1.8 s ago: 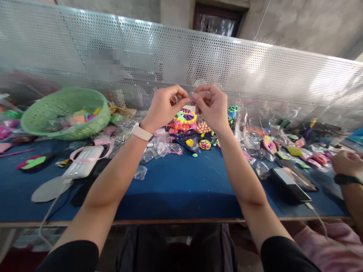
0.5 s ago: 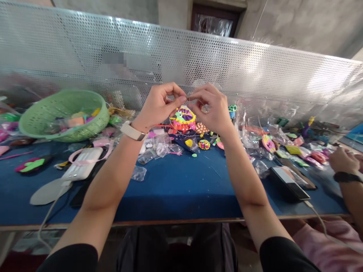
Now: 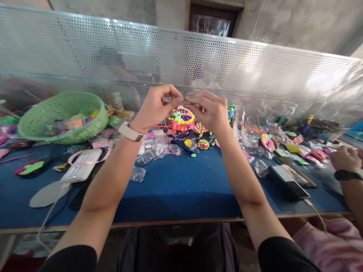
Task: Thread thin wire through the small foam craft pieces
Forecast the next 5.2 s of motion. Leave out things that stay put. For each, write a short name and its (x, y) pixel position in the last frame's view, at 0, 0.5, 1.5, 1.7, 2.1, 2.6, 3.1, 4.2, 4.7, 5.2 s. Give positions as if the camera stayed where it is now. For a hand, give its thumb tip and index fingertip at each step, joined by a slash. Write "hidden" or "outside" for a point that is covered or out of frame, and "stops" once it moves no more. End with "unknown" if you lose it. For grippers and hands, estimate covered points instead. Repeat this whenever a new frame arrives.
thin silver wire loop: (185, 100) (187, 102) (184, 97) (184, 98) (185, 104) (183, 105) (182, 108) (182, 107) (183, 106) (180, 104)
left hand: (192, 100)/(179, 105) (192, 102)/(181, 106) (189, 96)/(180, 102) (188, 98)/(180, 103) (187, 102)/(181, 107) (186, 102)/(179, 109) (182, 107)/(179, 111) (179, 109)/(179, 110) stops
right hand: (183, 105)/(183, 103) (183, 97)/(186, 106) (188, 99)/(181, 99) (185, 99)/(183, 101) (181, 105)/(186, 107) (184, 106)/(181, 107) (184, 110)/(182, 112) (182, 108)/(183, 112) (181, 108)/(180, 113) (177, 105)/(177, 109)

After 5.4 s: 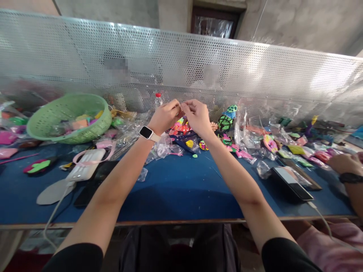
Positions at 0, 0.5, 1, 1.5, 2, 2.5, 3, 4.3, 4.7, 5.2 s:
thin silver wire loop: (180, 104) (161, 97) (157, 96) (157, 97) (158, 98) stops
left hand: (182, 111)/(181, 115) (184, 99)/(182, 102) (186, 99)/(181, 103) (186, 100)/(183, 104) (185, 100)/(182, 104) (181, 103)/(179, 105) (183, 103)/(179, 106) (183, 104)/(179, 106) (183, 104)/(178, 107) (185, 105)/(180, 105)

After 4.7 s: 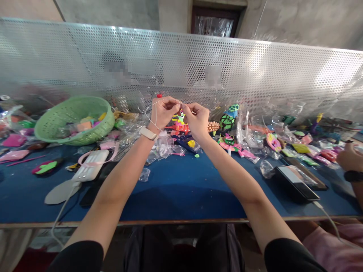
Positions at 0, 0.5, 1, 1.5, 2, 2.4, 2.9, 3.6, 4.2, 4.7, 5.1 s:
thin silver wire loop: (157, 102) (157, 101) (151, 94) (150, 92) (161, 104) (182, 111) (184, 94) (186, 92) stops
left hand: (184, 105)/(179, 108) (186, 105)/(181, 106) (186, 101)/(184, 99) (180, 99)/(177, 99) (179, 98)/(174, 115) (191, 101)/(188, 113) (177, 90)/(177, 97) (179, 92)/(186, 93) (179, 93)/(186, 95) (181, 95)/(188, 91) (180, 94)/(189, 93)
right hand: (180, 101)/(181, 111) (181, 98)/(183, 109) (187, 94)/(184, 104) (187, 94)/(184, 103) (186, 94)/(181, 98) (193, 91)/(188, 92) (201, 87)/(191, 84) (200, 85)/(194, 94) (199, 86)/(194, 92) (203, 83)/(196, 91) (201, 85)/(197, 94)

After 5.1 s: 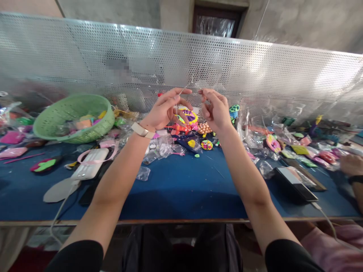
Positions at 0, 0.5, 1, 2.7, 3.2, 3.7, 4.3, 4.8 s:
thin silver wire loop: (187, 91) (187, 88) (183, 85) hidden (186, 167) stops
left hand: (182, 94)/(191, 93) (183, 97)/(184, 99) (177, 92)/(179, 98) (142, 146)/(141, 148) (137, 145)/(137, 145) (140, 144)/(138, 147) (135, 146)/(135, 145) (134, 137)/(135, 133)
right hand: (203, 84)/(199, 93) (200, 86)/(196, 96) (199, 86)/(191, 93) (172, 189)/(159, 193) unknown

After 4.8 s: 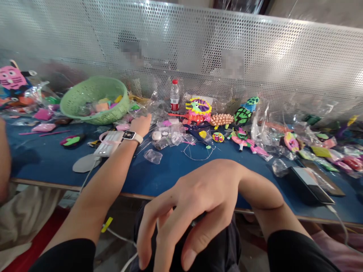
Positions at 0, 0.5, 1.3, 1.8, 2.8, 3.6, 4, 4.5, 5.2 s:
straight thin silver wire: hidden (165, 109) (213, 80) (210, 44) (206, 77) (169, 62) (198, 91) (210, 103) (206, 62)
dark blue pliers: (199, 134) (199, 134) (199, 134) (199, 134) (195, 132) (203, 116) (223, 85) (254, 80) (207, 98)
left hand: (146, 123)/(148, 118) (159, 113)/(162, 114) (214, 90)/(213, 91) (204, 78)/(205, 82) (195, 97)/(195, 99) (173, 78)/(170, 82) (197, 95)/(190, 92) (205, 110)/(200, 114) (190, 88)/(189, 92)
right hand: (177, 270)/outside (159, 208)/(162, 189) (163, 129)/(153, 133) (157, 134)/(153, 136) (197, 140)/(197, 127) (208, 122)/(206, 116) (207, 98)/(210, 100) (226, 87)/(226, 86) (209, 95)/(204, 110)

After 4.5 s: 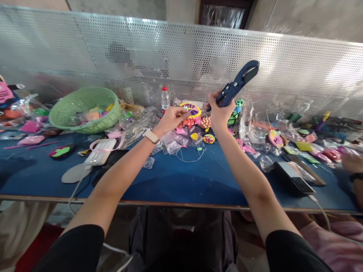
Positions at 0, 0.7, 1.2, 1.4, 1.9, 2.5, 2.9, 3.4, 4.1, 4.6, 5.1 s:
straight thin silver wire: (197, 108) (189, 71) (196, 82) (199, 85) (198, 85) (196, 86) (195, 86) (197, 86) (193, 85) (188, 91) hidden
dark blue pliers: (235, 85) (195, 103) (191, 105) (191, 103) (189, 105) (189, 105) (188, 106) (190, 105) (186, 108) (185, 110) (187, 118)
left hand: (193, 114)/(189, 118) (177, 95)/(177, 99) (180, 103)/(181, 101) (182, 107)/(184, 104) (183, 105)/(182, 105) (182, 106)/(182, 107) (180, 109)/(181, 107) (182, 109)/(183, 106) (173, 100)/(177, 98) (173, 107)/(180, 99) (183, 106)/(181, 107)
right hand: (210, 92)/(211, 91) (195, 100)/(193, 115) (188, 107)/(194, 118) (189, 106)/(195, 117) (189, 109)/(195, 118) (188, 109)/(194, 118) (187, 111)/(193, 118) (189, 108)/(196, 118) (187, 112)/(193, 120) (185, 113)/(194, 123) (183, 114)/(195, 126)

